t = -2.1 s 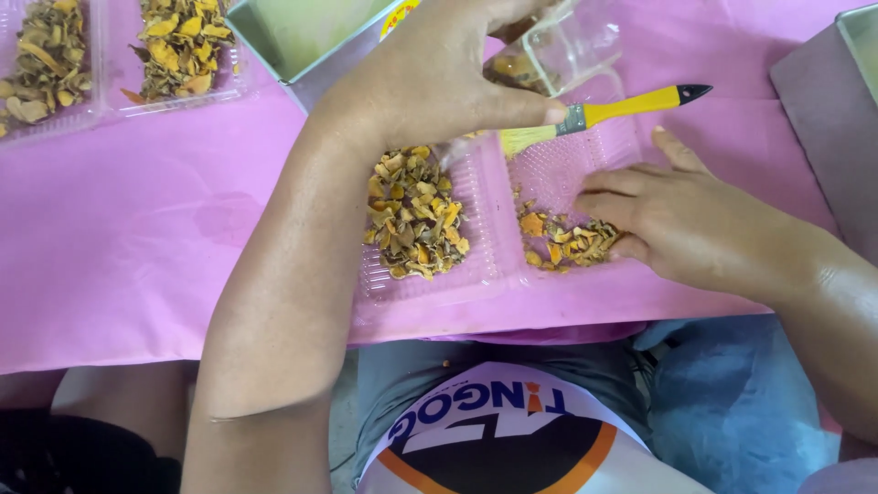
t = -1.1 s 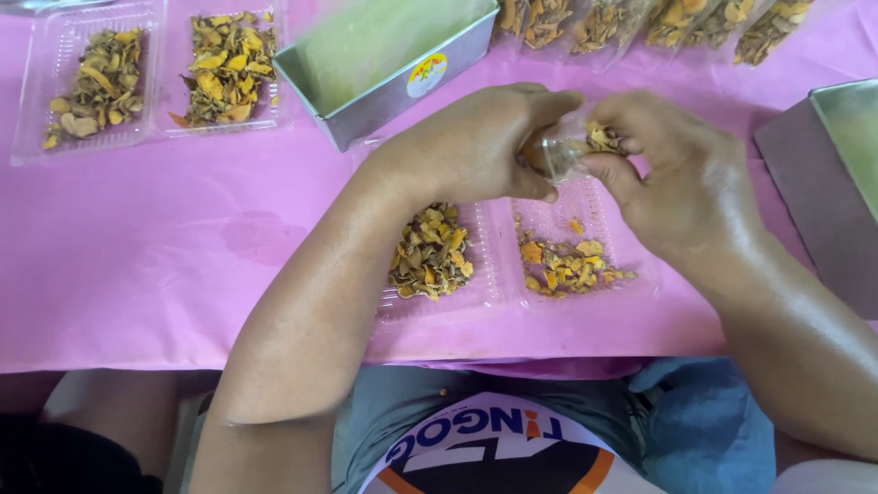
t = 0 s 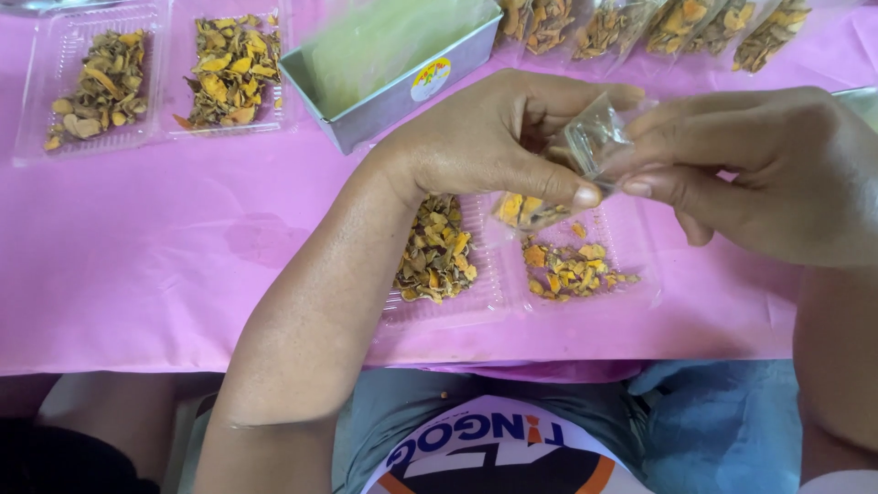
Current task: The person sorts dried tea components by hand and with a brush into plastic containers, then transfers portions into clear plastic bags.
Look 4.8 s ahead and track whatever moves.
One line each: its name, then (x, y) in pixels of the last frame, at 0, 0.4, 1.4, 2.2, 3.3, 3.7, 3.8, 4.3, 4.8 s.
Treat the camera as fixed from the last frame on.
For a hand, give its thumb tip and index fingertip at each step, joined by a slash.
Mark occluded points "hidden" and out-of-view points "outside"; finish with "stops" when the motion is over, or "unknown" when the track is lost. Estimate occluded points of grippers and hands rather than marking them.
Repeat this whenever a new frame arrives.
clear plastic zip bag: (565, 167) (571, 173) (532, 123) (542, 145) (568, 147) (529, 197) (532, 207) (563, 143) (563, 154)
bunch of dried yellow tea pieces: (538, 206) (559, 197) (559, 272) (556, 279) (573, 152) (509, 232) (513, 238) (544, 178) (550, 172)
left hand: (597, 202)/(641, 120) (616, 157)/(647, 121) (580, 171)/(513, 128) (538, 211)/(580, 81) (575, 227)/(616, 39) (582, 232)/(630, 71) (588, 231)/(636, 79) (601, 159)/(625, 123) (588, 90)/(620, 99)
right hand: (636, 172)/(608, 158) (653, 126)/(627, 136) (570, 289)/(537, 235) (584, 284)/(545, 281) (627, 161)/(631, 147) (595, 206)/(570, 192) (599, 200)/(571, 188) (628, 134)/(593, 126) (619, 123)/(612, 124)

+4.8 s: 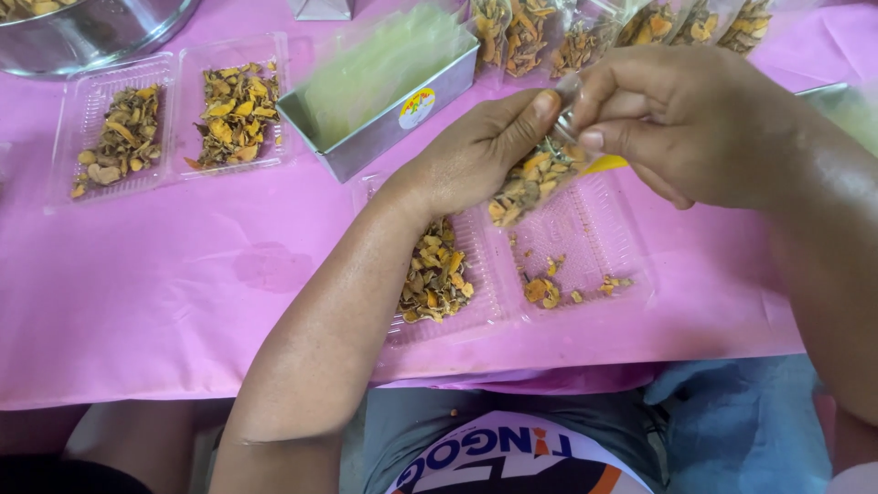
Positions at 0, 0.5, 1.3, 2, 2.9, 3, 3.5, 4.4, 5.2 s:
clear plastic zip bag: (542, 165) (540, 150) (512, 127) (518, 123) (537, 148) (535, 145) (538, 146) (522, 159) (520, 158)
bunch of dried yellow tea pieces: (531, 182) (534, 173) (497, 147) (540, 295) (589, 88) (588, 81) (586, 100) (515, 170) (512, 173)
left hand: (554, 105)/(590, 111) (532, 80)/(563, 111) (494, 69)/(516, 99) (525, 90)/(529, 66) (534, 101)/(536, 88) (533, 99)/(536, 84) (530, 100)/(533, 89) (531, 98)/(537, 85) (530, 89)/(541, 90)
right hand: (591, 133)/(584, 134) (601, 133)/(602, 89) (656, 144)/(644, 141) (546, 304)/(544, 310) (598, 88)/(589, 72) (601, 85)/(593, 67) (609, 89)/(596, 84) (573, 159)/(554, 158) (582, 148)/(564, 143)

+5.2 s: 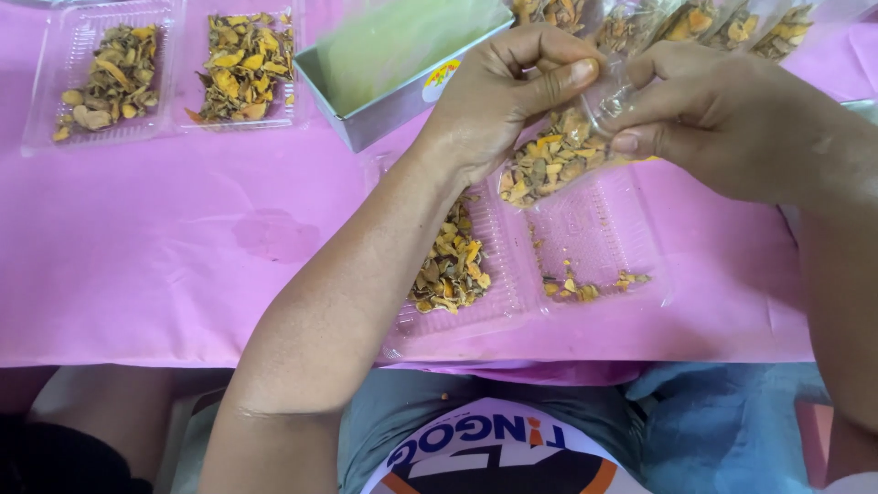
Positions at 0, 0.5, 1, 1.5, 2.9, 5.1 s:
clear plastic zip bag: (562, 144) (568, 120) (561, 127) (549, 126) (556, 119) hidden
bunch of dried yellow tea pieces: (551, 159) (556, 127) (549, 287) (554, 266) (580, 276) (583, 296)
left hand: (593, 68)/(600, 72) (569, 61)/(545, 56) (561, 89)/(530, 87) (465, 159)/(442, 157) (542, 90)/(502, 94) unknown
right hand: (625, 139)/(606, 133) (664, 112)/(644, 111) (567, 291)/(529, 274) (548, 287)/(537, 255) (607, 280)/(615, 281) (637, 284)/(564, 301)

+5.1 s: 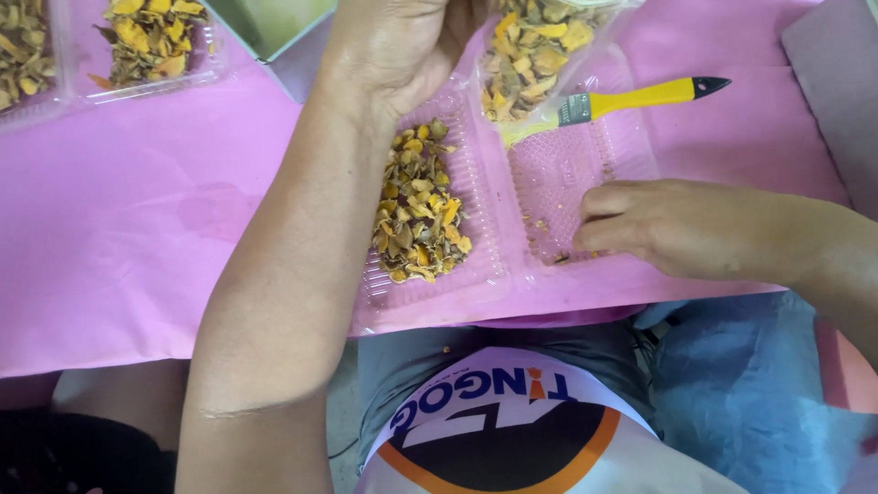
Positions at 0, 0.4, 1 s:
clear plastic zip bag: hidden (548, 42) (557, 16)
bunch of dried yellow tea pieces: (590, 247) (603, 213) outside
right hand: (653, 229)/(568, 254) (620, 218)/(595, 219) outside

